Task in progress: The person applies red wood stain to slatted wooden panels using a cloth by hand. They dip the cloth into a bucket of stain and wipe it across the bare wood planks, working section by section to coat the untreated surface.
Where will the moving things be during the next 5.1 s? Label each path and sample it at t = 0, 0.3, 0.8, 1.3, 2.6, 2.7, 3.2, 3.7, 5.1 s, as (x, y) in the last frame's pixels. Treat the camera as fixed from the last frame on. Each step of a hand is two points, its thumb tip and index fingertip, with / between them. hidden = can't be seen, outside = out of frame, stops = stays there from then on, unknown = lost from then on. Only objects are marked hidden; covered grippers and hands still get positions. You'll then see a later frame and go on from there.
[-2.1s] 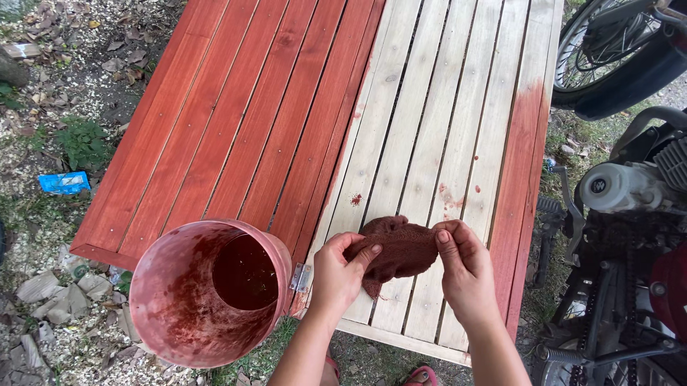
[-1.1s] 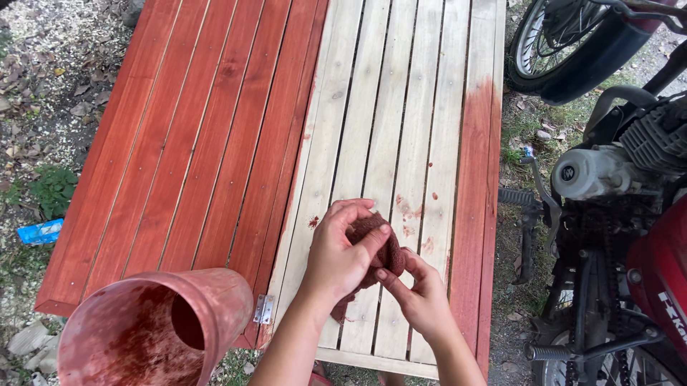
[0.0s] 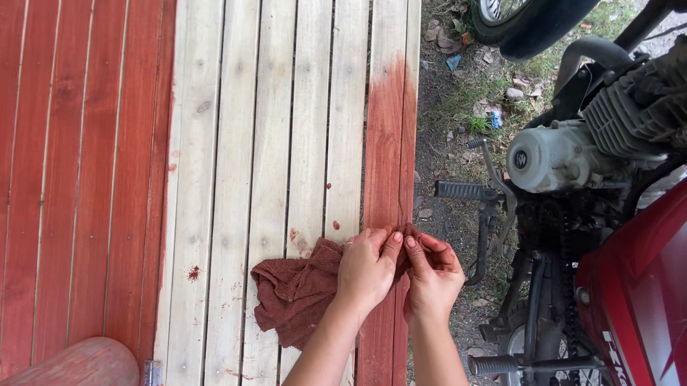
red-brown stained cloth: (320, 287) (311, 290) (309, 289) (300, 294) (295, 300) (296, 298) (300, 288) (301, 291) (404, 186)
left hand: (399, 236)/(390, 228) (392, 227)/(403, 230) (388, 239)/(394, 240) (376, 240)/(378, 229) (374, 261)/(381, 247) (375, 259)/(381, 243) (386, 234)/(387, 222) (338, 261)/(323, 242) (322, 293)/(321, 279)
right hand: (413, 243)/(421, 238) (396, 259)/(394, 245) (394, 261)/(394, 249) (404, 258)/(401, 249) (407, 271)/(404, 262) (407, 272)/(404, 264) (403, 276)/(399, 268) (391, 289)/(391, 276) (380, 177)/(417, 146)

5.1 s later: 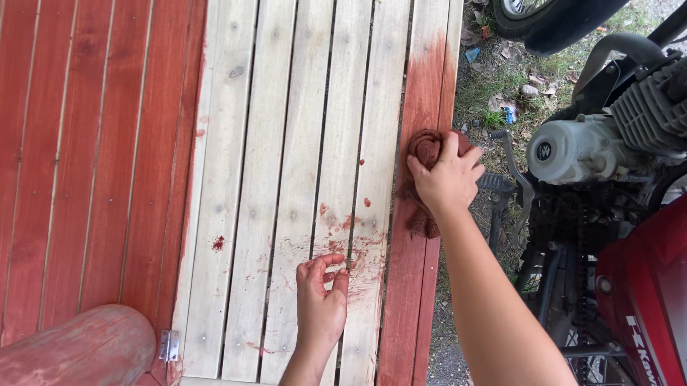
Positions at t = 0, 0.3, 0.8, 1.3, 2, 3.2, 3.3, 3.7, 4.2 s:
red-brown stained cloth: (432, 172) (386, 272) (267, 330) (157, 352) (51, 361) (151, 279) (141, 288) (147, 298) (466, 240)
left hand: (344, 273)/(343, 259) (339, 300)/(335, 285) (232, 315)/(250, 305) (157, 339)/(174, 340) (62, 350)/(91, 304) (95, 295)/(95, 251) (69, 314)/(70, 268) (83, 323)/(134, 246) (516, 322)/(471, 228)
right hand: (408, 161)/(447, 132) (370, 277)/(398, 247) (273, 332)/(296, 286) (197, 383)/(188, 291) outside (124, 287)/(121, 272) (123, 280)/(125, 272) (128, 257)/(126, 245) (450, 166)/(462, 142)

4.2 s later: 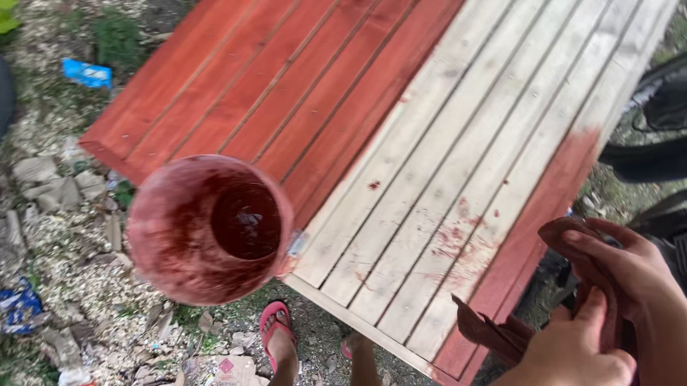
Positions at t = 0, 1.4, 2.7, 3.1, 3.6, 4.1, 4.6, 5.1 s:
red-brown stained cloth: (569, 295) (535, 289) (525, 289) (497, 301) (496, 279) (541, 217) (572, 187) (508, 301)
left hand: (619, 362)/(582, 288) (588, 307)/(565, 274) (568, 293)/(549, 271) (554, 306)/(539, 276) (475, 263)/(479, 252) (448, 230)/(457, 203) (450, 233)/(461, 210) (448, 235)/(458, 210)
right hand: (575, 238)/(581, 225) (545, 241)/(545, 235) (543, 238)/(548, 238) (549, 287)/(546, 275) (442, 305)/(485, 274) (517, 205)/(569, 194) (558, 177)/(592, 166) (497, 299)/(526, 297)

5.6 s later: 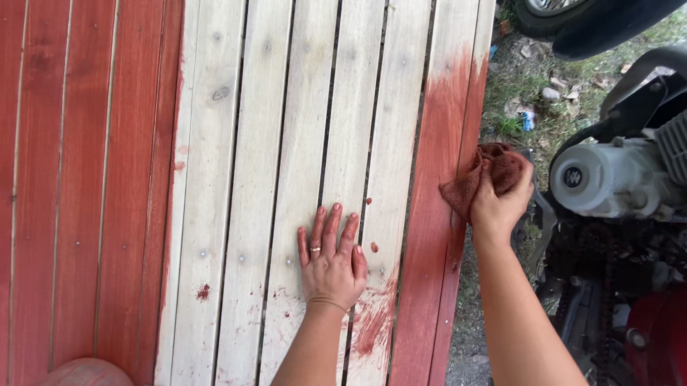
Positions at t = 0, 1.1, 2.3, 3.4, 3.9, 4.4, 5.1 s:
red-brown stained cloth: (485, 177) (457, 242) (394, 291) (377, 264) (369, 346) (382, 116) (356, 344)
left hand: (357, 247)/(354, 212) (347, 239)/(345, 203) (338, 243)/(340, 211) (272, 251)/(257, 215) (282, 247)/(273, 209) (279, 255)/(272, 216) (281, 256)/(274, 218)
right hand: (483, 151)/(512, 137) (445, 237)/(481, 223) (351, 318)/(375, 282) (346, 301)/(366, 268) (335, 376)/(355, 348) (346, 114)/(377, 85) (317, 355)/(343, 324)

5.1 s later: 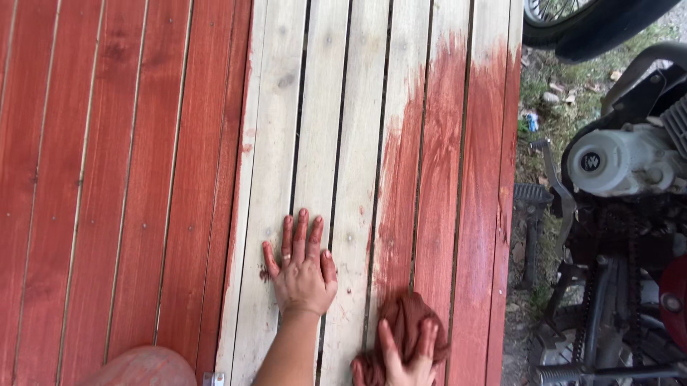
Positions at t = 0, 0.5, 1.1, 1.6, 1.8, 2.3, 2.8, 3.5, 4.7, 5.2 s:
red-brown stained cloth: (404, 338) (403, 143) (403, 132) (382, 342) (390, 297) (401, 79) (354, 214) (357, 301) (359, 177) (353, 341)
left hand: (325, 254)/(318, 218) (326, 265)/(317, 228) (326, 260)/(318, 222) (325, 256)/(319, 220) (327, 259)/(320, 223) (328, 253)/(319, 214) (296, 239)/(293, 208) (287, 255)/(281, 221) (292, 267)/(285, 232) (292, 267)/(284, 232)
right hand: (364, 353)/(390, 318) (370, 152)/(372, 100) (374, 155)/(380, 106) (362, 343)/(367, 317) (366, 318)/(367, 285) (374, 87)/(374, 32) (329, 251)/(321, 195) (377, 312)/(405, 272) (341, 188)/(341, 152) (334, 335)/(334, 306)

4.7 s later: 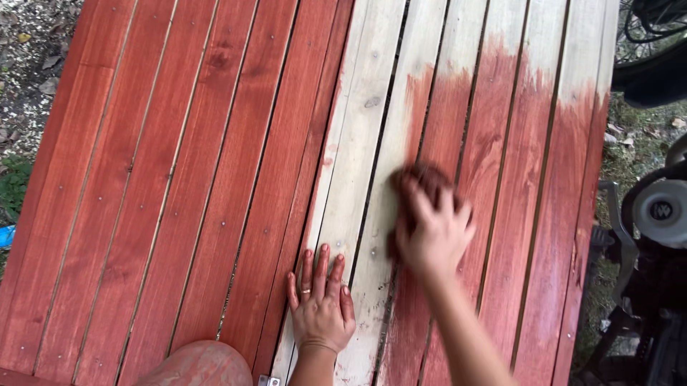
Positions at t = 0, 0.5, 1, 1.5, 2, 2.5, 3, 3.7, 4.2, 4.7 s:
red-brown stained cloth: (424, 206) (398, 372) (443, 96) (404, 302) outside outside outside outside (476, 342) outside
left hand: (345, 287)/(341, 251) (344, 287)/(340, 251) (348, 287)/(344, 249) (347, 263)/(343, 228) (353, 385)/(353, 348) outside/(361, 349) (356, 367)/(324, 331) (390, 358)/(335, 331) (404, 372)/(337, 331) (404, 376)/(336, 330)
right hand: (403, 214)/(410, 179) (378, 362)/(382, 333) (422, 102)/(429, 56) (386, 329)/(387, 291) outside outside outside outside/(449, 377) (462, 352)/(467, 327) outside

